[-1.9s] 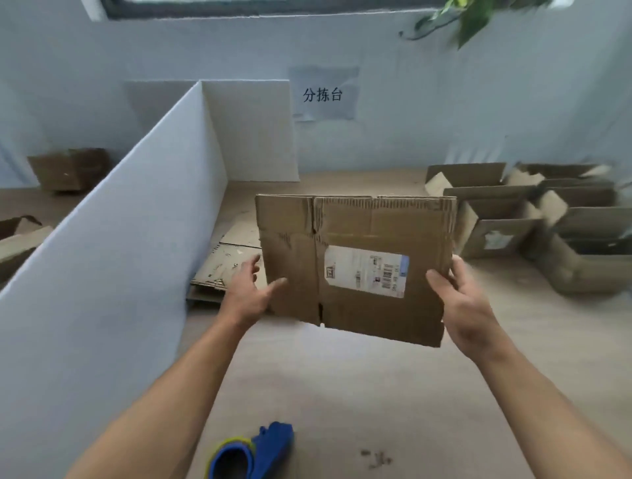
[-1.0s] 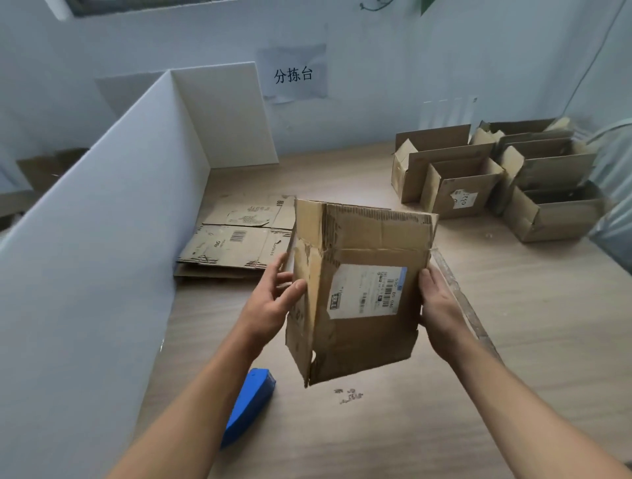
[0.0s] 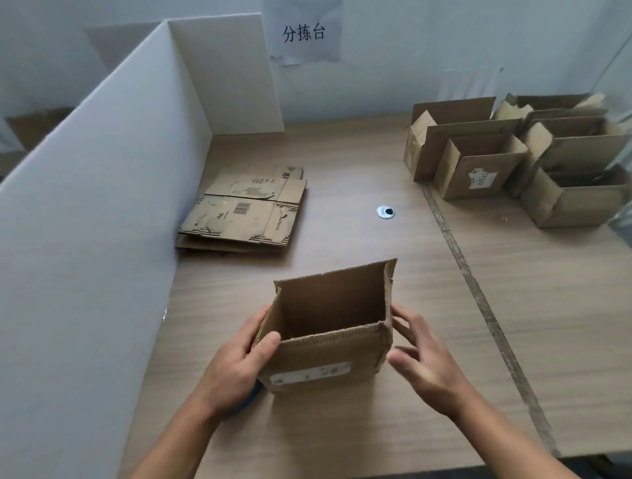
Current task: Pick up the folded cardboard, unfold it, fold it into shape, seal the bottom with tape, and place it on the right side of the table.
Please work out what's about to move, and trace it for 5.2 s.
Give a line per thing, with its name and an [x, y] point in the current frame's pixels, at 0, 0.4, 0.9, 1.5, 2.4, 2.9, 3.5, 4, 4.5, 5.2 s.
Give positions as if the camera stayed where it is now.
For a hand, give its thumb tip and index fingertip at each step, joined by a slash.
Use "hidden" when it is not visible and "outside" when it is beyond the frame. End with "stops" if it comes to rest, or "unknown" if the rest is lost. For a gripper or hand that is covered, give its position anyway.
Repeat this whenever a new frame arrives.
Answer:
brown cardboard box with shipping label: [328, 328] [339, 323] [341, 326] [354, 317] [338, 307] [364, 315] [341, 337] [344, 332] stops
blue tape dispenser: [247, 399] [247, 399] [247, 399] [247, 399] [247, 399] [247, 399] [247, 399] [247, 399] [247, 399] [204, 379]
left hand: [280, 335]/[282, 307] [309, 363]/[302, 306] [307, 329]/[271, 269] [317, 311]/[307, 289] [302, 306]/[293, 288] [323, 306]/[316, 293] [315, 325]/[301, 310] [320, 335]/[304, 296] [311, 327]/[308, 306] [227, 396]/[206, 353]
right hand: [386, 351]/[387, 303] [393, 312]/[376, 307] [431, 304]/[408, 279] [394, 303]/[398, 274] [375, 291]/[379, 266] [391, 285]/[395, 261] [358, 315]/[361, 293] [327, 323]/[340, 302] [327, 327]/[338, 297] [327, 327]/[336, 302]

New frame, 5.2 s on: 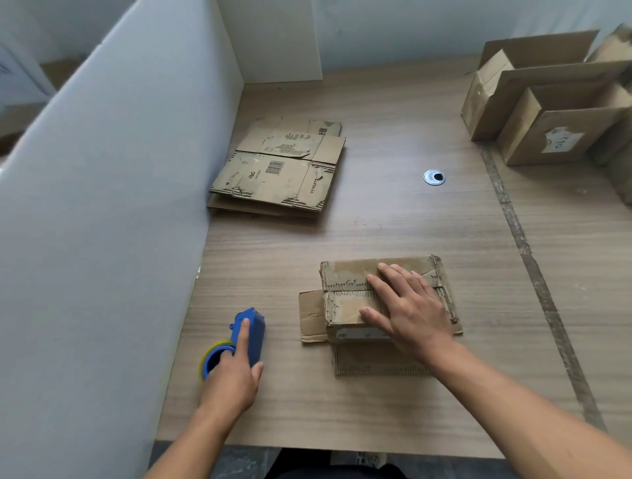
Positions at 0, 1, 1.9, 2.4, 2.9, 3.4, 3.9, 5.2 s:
brown cardboard box with shipping label: [377, 311] [400, 313] [411, 316] [411, 316] [411, 316] [395, 318] [407, 316] [387, 303]
blue tape dispenser: [235, 348] [365, 276] [396, 278] [397, 278] [398, 279] [398, 278] [397, 276] [312, 261]
left hand: [257, 360]/[237, 318] [331, 309]/[366, 279] [365, 302]/[381, 268] [364, 302]/[380, 268] [365, 301]/[382, 267] [367, 301]/[385, 267] [367, 300]/[384, 265] [295, 271]/[321, 253]
right hand: [364, 305]/[374, 278] [391, 292]/[395, 249] [475, 275]/[473, 290] [479, 281]/[475, 297] [458, 286]/[463, 304] [434, 293]/[446, 295] [438, 320]/[435, 245] [420, 322]/[399, 276]

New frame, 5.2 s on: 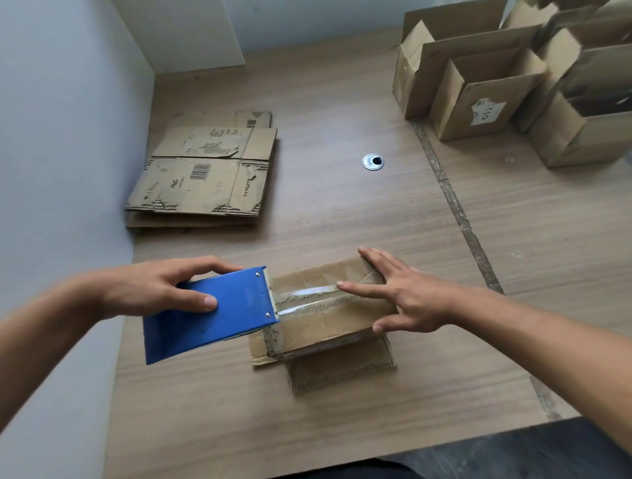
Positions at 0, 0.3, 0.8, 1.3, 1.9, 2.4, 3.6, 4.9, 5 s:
brown cardboard box with shipping label: [331, 316] [328, 318] [323, 320] [324, 316] [322, 313] [312, 311] [303, 304] [313, 307] [313, 308]
blue tape dispenser: [211, 314] [218, 318] [216, 322] [216, 320] [207, 315] [213, 323] [165, 307] [225, 318] [228, 323]
left hand: [218, 306]/[247, 278] [232, 312]/[251, 283] [226, 315]/[249, 292] [229, 310]/[251, 282] [215, 308]/[244, 281] [222, 316]/[246, 293] [179, 300]/[201, 278] [228, 293]/[234, 286] [229, 290]/[233, 284]
right hand: [369, 326]/[340, 283] [370, 325]/[338, 284] [353, 351]/[329, 296] [322, 340]/[312, 305] [320, 340]/[328, 287] [313, 337]/[320, 271] [311, 324]/[295, 274] [341, 250]/[353, 235] [340, 253]/[351, 233]

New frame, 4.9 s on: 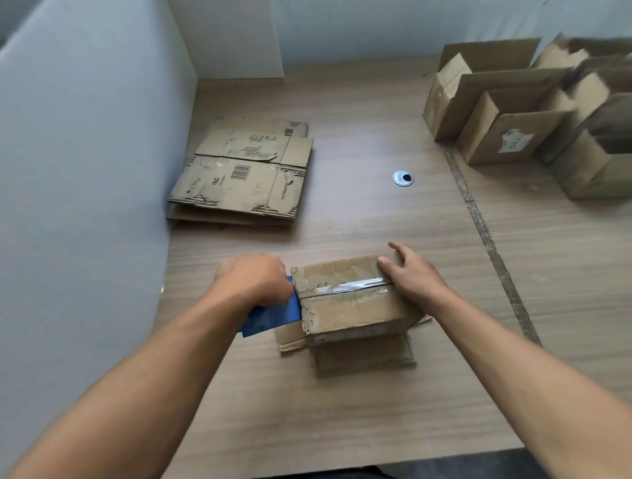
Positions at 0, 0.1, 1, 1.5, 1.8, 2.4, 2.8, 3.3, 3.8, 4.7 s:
brown cardboard box with shipping label: [351, 308] [351, 309] [360, 310] [356, 307] [354, 303] [335, 320] [349, 316] [351, 312] [366, 321] [375, 326]
blue tape dispenser: [271, 310] [274, 315] [308, 275] [273, 275] [266, 254] [319, 260] [307, 265] [300, 270] [304, 271] [315, 281]
left hand: [277, 286]/[279, 281] [278, 283]/[278, 279] [320, 314]/[338, 266] [290, 288]/[287, 245] [280, 268]/[275, 222] [326, 253]/[332, 224] [309, 258]/[304, 223] [303, 263]/[287, 230] [347, 290]/[298, 241] [358, 294]/[315, 251]
right hand: [380, 257]/[389, 244] [379, 259]/[387, 242] [365, 275]/[399, 258] [398, 262]/[406, 257] [372, 272]/[391, 233] [376, 274]/[400, 263] [360, 267]/[390, 251] [350, 258]/[384, 233] [360, 288]/[378, 259] [358, 369]/[389, 291]

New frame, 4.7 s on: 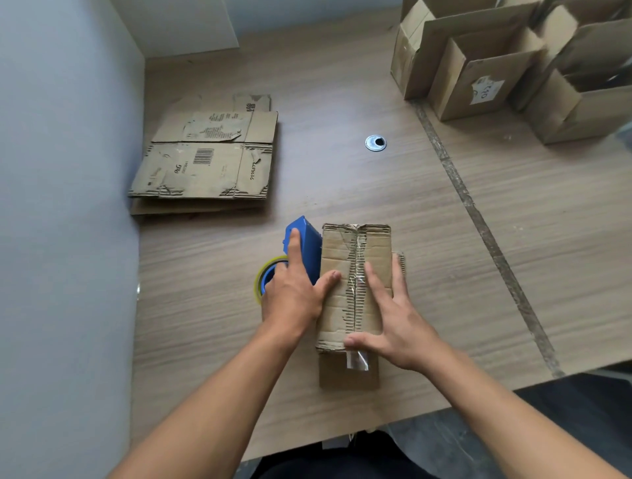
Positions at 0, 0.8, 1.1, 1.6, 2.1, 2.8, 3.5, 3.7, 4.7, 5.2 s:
brown cardboard box with shipping label: [355, 296] [353, 296] [355, 297] [356, 297] [357, 298] [343, 300] [349, 306] stops
blue tape dispenser: [290, 259] [291, 258] [291, 258] [291, 257] [297, 255] [282, 241] [329, 290] [342, 295] [303, 402] [319, 407]
left hand: [336, 266]/[287, 228] [333, 267]/[289, 228] [332, 267]/[289, 228] [334, 266]/[290, 229] [329, 261]/[303, 226] [289, 245]/[280, 197] [321, 319]/[340, 266] [330, 322]/[342, 253] [296, 390]/[292, 342] [313, 399]/[302, 349]
right hand: [343, 342]/[367, 260] [348, 311]/[355, 257] [342, 287]/[352, 213] [353, 250]/[363, 205] [363, 248]/[371, 222] [361, 243]/[381, 224] [351, 242]/[340, 198] [359, 236]/[362, 232] [374, 199]/[374, 200] [371, 246]/[364, 241]

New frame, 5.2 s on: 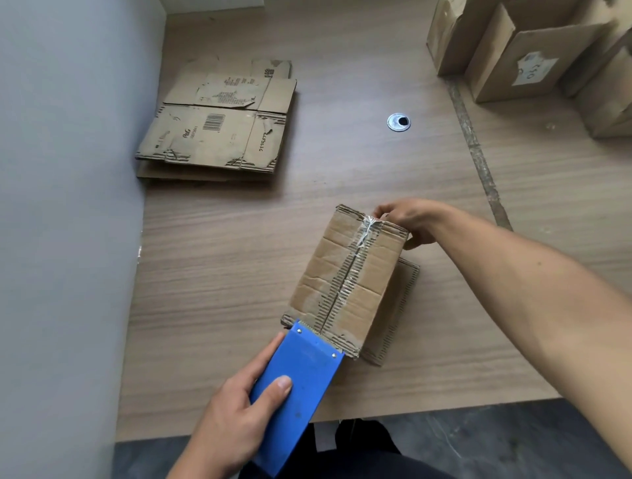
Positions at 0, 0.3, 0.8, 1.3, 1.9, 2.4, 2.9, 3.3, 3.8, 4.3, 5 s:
brown cardboard box with shipping label: [350, 286] [348, 286] [347, 284] [344, 286] [345, 284] [346, 294] [352, 305] [348, 303] [348, 304] [349, 310] [341, 312]
blue tape dispenser: [294, 395] [294, 396] [260, 402] [273, 435] [284, 421] [284, 408] [266, 399] [248, 409] [263, 391] [268, 376] [227, 292]
left hand: [289, 387]/[287, 333] [288, 380]/[284, 333] [251, 373]/[259, 330] [263, 407]/[267, 354] [275, 403]/[274, 358] [277, 394]/[282, 346] [261, 387]/[271, 336] [243, 396]/[255, 341] [263, 376]/[270, 334] [268, 334]/[268, 331] [225, 300]/[209, 238]
right hand: [378, 233]/[370, 227] [355, 201]/[356, 196] [343, 235]/[334, 206] [343, 237]/[333, 206] [340, 242]/[331, 204] [365, 327]/[303, 248] [370, 339]/[328, 260] [363, 335]/[327, 261] [359, 336]/[314, 282] [363, 339]/[306, 275] [362, 302]/[404, 256]

